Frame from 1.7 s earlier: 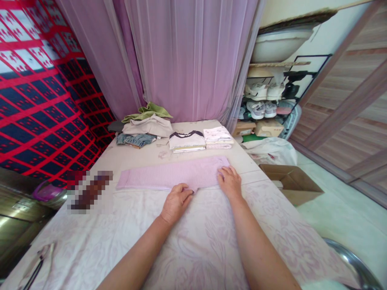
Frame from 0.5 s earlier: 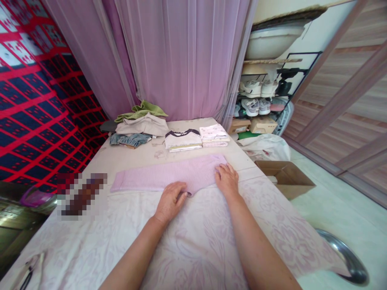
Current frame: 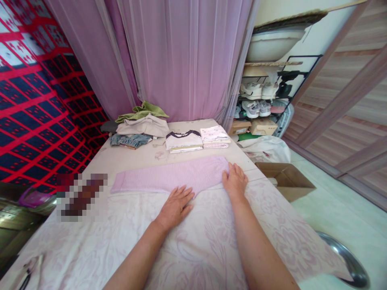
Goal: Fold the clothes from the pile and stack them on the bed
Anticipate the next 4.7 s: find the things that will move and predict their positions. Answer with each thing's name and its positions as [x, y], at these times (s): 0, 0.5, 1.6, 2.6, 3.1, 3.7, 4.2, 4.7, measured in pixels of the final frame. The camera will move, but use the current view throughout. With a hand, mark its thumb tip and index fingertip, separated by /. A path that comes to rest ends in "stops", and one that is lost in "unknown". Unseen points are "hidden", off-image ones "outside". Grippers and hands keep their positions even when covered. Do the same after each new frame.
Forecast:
left hand: [191, 207]/[196, 195] [193, 209]/[197, 197] [166, 197]/[173, 190] [118, 191]/[121, 190] [117, 193]/[120, 190] [134, 191]/[136, 183] [145, 178]/[141, 172] [148, 179]/[141, 171]
right hand: [226, 172]/[228, 164] [231, 169]/[235, 163] [186, 188]/[183, 191] [182, 192]/[181, 194] [180, 194]/[180, 195] [170, 198]/[167, 189] [164, 190]/[163, 181] [159, 184]/[160, 174]

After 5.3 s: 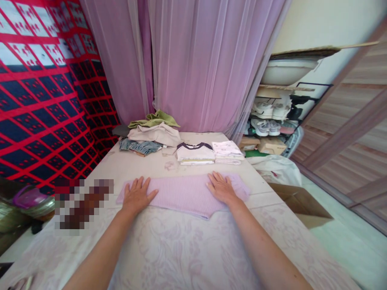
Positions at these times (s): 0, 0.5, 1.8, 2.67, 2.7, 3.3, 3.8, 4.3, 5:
left hand: [156, 189]/[149, 179] [156, 190]/[149, 179] [185, 211]/[187, 211] [190, 225]/[195, 208] [190, 225]/[195, 208] [146, 204]/[147, 192] [127, 196]/[120, 193] stops
right hand: [208, 183]/[210, 175] [216, 182]/[219, 175] [209, 218]/[206, 219] [200, 226]/[194, 209] [200, 226]/[194, 209] [201, 226]/[195, 211] [210, 207]/[206, 195] [245, 187]/[250, 191] [228, 185]/[230, 178]

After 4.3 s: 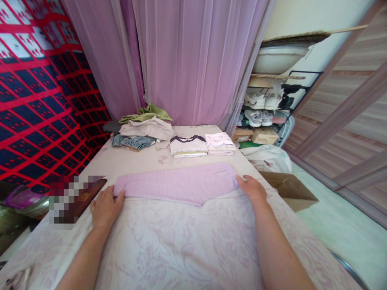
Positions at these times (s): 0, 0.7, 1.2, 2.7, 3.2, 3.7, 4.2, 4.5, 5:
lilac ribbed pants: [178, 184] [177, 185] [172, 184] [171, 186] [171, 184] [170, 185] [170, 184] [170, 185] [179, 184]
right hand: [235, 176]/[241, 179] [218, 175]/[221, 168] [195, 186]/[194, 180] [205, 185]/[195, 177] [194, 191]/[191, 180] [191, 184]/[189, 177] [186, 187]/[185, 179] [186, 189]/[185, 179] [239, 168]/[241, 166]

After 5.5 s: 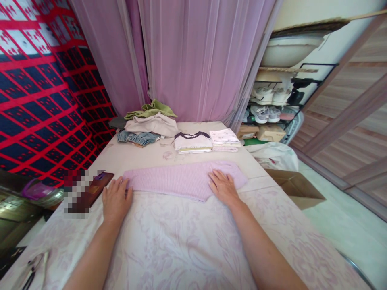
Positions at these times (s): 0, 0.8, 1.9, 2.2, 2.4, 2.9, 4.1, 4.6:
left hand: [130, 187]/[127, 179] [194, 207]/[199, 197] [192, 198]/[196, 192] [192, 196]/[194, 194] [196, 197]/[198, 196] [194, 193]/[198, 189] [193, 191]/[201, 186] [195, 199]/[199, 190]
right hand: [211, 181]/[208, 174] [232, 168]/[237, 168] [209, 185]/[204, 183] [208, 193]/[201, 189] [209, 194]/[201, 189] [209, 192]/[203, 185] [206, 185]/[205, 184] [202, 186]/[200, 178]

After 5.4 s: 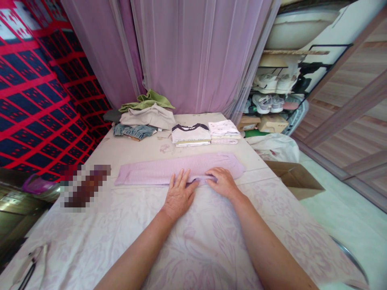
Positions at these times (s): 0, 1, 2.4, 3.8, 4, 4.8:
left hand: [193, 192]/[198, 182] [189, 182]/[189, 177] [181, 186]/[186, 182] [200, 194]/[201, 181] [201, 192]/[201, 179] [202, 191]/[200, 178]
right hand: [208, 178]/[205, 175] [210, 178]/[207, 176] [204, 180]/[197, 180] [199, 165]/[198, 167] [199, 168]/[198, 169] [198, 161]/[197, 163]

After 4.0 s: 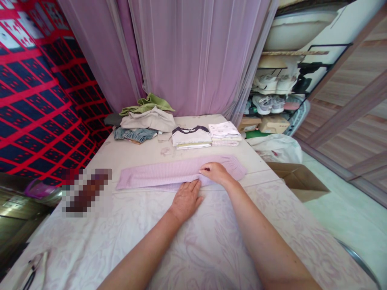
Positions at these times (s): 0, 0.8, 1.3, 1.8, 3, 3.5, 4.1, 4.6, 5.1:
left hand: [202, 196]/[202, 182] [204, 194]/[201, 181] [203, 195]/[200, 182] [200, 196]/[198, 183] [182, 181]/[182, 175] [178, 176]/[181, 172] [162, 176]/[164, 176] [165, 186]/[168, 182] [176, 182]/[177, 180]
right hand: [200, 170]/[199, 172] [199, 164]/[198, 166] [201, 175]/[198, 171] [200, 171]/[199, 170] [201, 171]/[200, 170] [201, 170]/[200, 170] [202, 173]/[199, 172] [206, 176]/[198, 174] [207, 176]/[199, 174]

